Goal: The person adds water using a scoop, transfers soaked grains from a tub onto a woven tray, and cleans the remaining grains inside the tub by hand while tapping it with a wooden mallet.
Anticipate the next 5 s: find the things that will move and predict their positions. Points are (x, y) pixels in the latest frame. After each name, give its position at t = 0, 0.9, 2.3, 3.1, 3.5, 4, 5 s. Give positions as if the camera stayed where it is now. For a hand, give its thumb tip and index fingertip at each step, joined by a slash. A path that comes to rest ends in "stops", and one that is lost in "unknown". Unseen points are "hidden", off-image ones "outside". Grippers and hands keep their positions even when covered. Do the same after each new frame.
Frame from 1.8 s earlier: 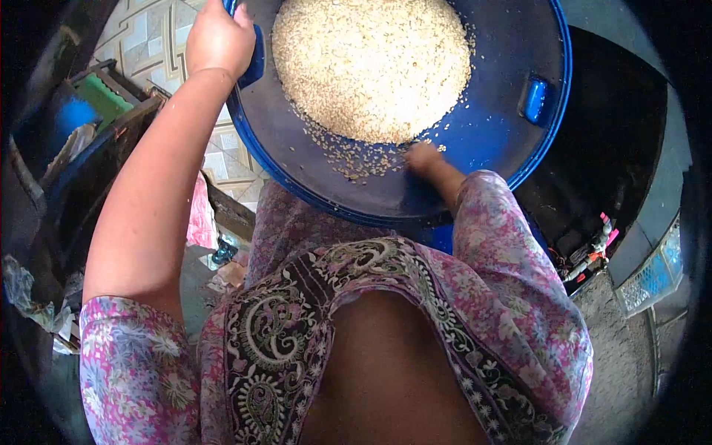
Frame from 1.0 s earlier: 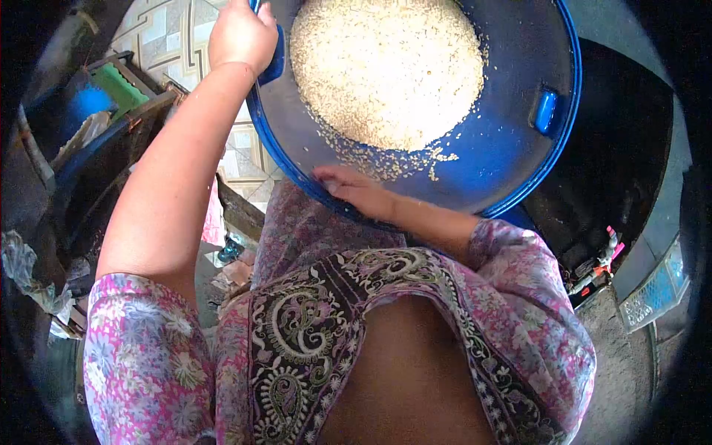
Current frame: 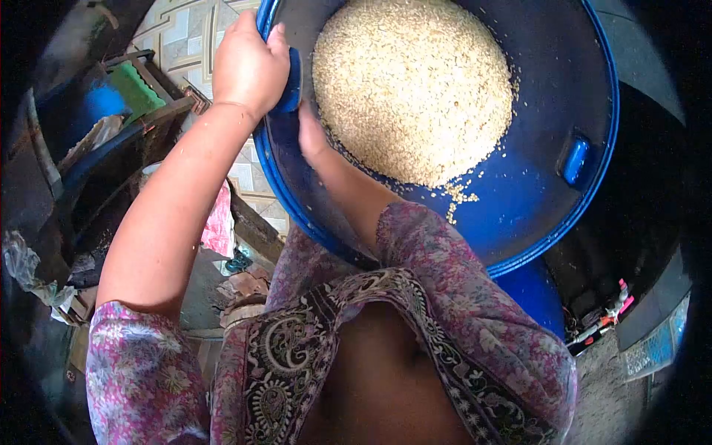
large blue plastic tub of soaked grains: (432, 102) (435, 118) (439, 108) (437, 97) (454, 93) (475, 88) outside
left hand: (280, 24)/(258, 23) (276, 24)/(252, 22) (278, 23)/(256, 21) (275, 28)/(255, 24) (275, 29)/(259, 27) (277, 30)/(260, 30) (281, 0)/outside
right hand: (307, 103)/(297, 103) (449, 177)/(451, 163) (379, 191)/(383, 183) (432, 174)/(442, 172) (408, 85)/(407, 98) (497, 150)/(489, 150) outside

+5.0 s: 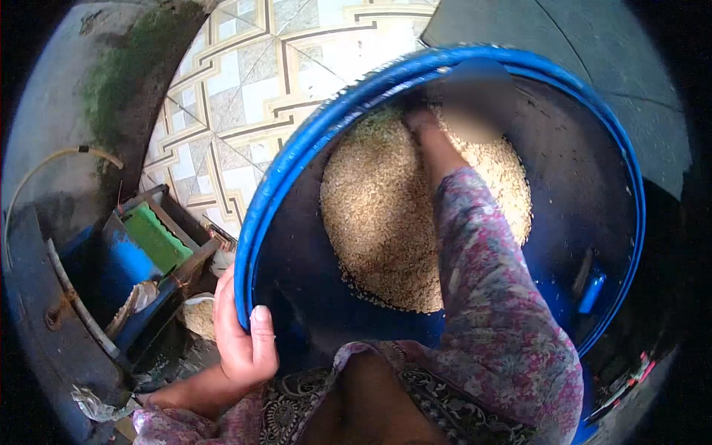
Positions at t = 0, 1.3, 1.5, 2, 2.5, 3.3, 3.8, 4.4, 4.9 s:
large blue plastic tub of soaked grains: (434, 211) (433, 197) (436, 198) (426, 188) (425, 189) (412, 187) (417, 189) (416, 187) (468, 230)
left hand: (257, 310)/(240, 270) (254, 313)/(236, 274) (253, 312)/(234, 274) (248, 316)/(227, 281) (249, 317)/(220, 283) (249, 324)/(219, 292) (247, 318)/(222, 282) (248, 321)/(218, 287) (258, 301)/(247, 267)
right hand: (402, 109)/(406, 100) (485, 158)/(486, 157) (506, 182)/(508, 177) (403, 109)/(410, 101) (350, 199)/(350, 186) (392, 115)/(399, 112) (487, 156)/(487, 154) (415, 114)/(420, 115) (352, 267)/(362, 259)

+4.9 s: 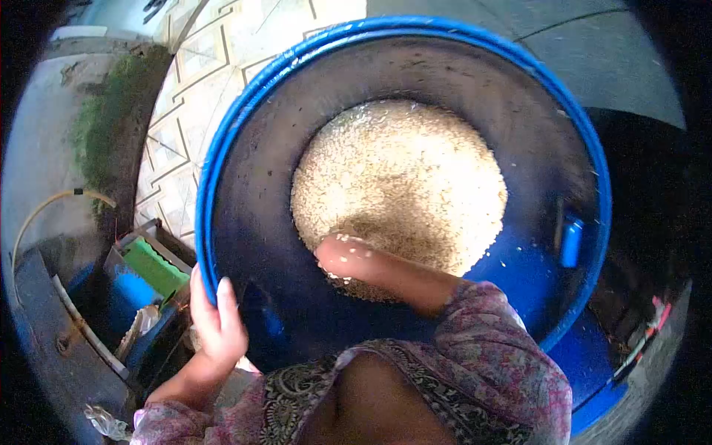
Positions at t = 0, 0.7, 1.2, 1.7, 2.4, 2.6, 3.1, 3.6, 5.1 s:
large blue plastic tub of soaked grains: (403, 198) (435, 289) (444, 283) (399, 283) (256, 102) (252, 97) (252, 99) (285, 143) (430, 272)
wooden-handled mallet: hidden hidden hidden hidden (341, 39) (358, 78) (339, 33) outside hidden
left hand: (221, 282)/(212, 256) (270, 118)/(256, 95) (271, 108)/(257, 102) (264, 118)/(261, 96) (279, 135)/(294, 86) (274, 126)/(291, 84) (274, 126)/(291, 84) (256, 126)/(276, 77) (225, 253)/(197, 212)
right hand: (322, 260)/(332, 252) (427, 255)/(421, 242) unknown

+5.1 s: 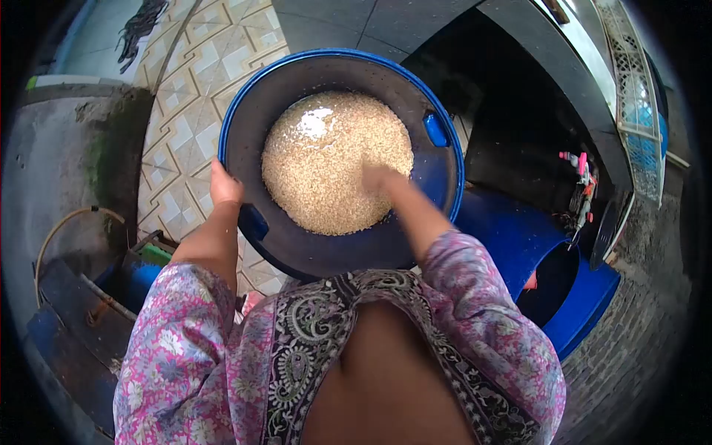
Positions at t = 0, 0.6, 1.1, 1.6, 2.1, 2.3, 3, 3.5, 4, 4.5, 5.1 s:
large blue plastic tub of soaked grains: (340, 165) (342, 171) (343, 172) (341, 167) (342, 170) (341, 170) (346, 176) (351, 187) (358, 201) (367, 220) (332, 255)
left hand: (231, 175)/(216, 156) (230, 173)/(218, 157) (231, 173)/(217, 155) (230, 173)/(217, 156) (230, 175)/(217, 156) (230, 175)/(217, 156) (276, 217)/(272, 192) unknown
right hand: (380, 166)/(373, 156) (442, 220)/(457, 218) (443, 220)/(456, 220) unknown

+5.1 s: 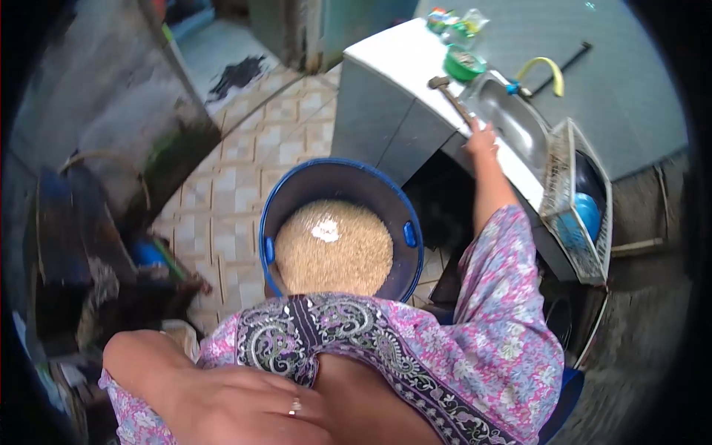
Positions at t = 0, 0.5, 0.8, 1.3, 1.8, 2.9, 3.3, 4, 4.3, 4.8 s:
left hand: outside (365, 435)/outside outside (295, 380)/(320, 351) (269, 279)/(257, 267) (272, 251)/(253, 242) (273, 215)/(266, 217) stops
right hand: (464, 149)/(475, 119) (470, 136)/(468, 116) (471, 135)/(469, 116) (469, 130)/(467, 115) (466, 132)/(466, 119) (473, 136)/(469, 120) (476, 137)/(472, 123) (476, 138)/(475, 125) (474, 137)/(476, 129) (472, 131)/(487, 128)

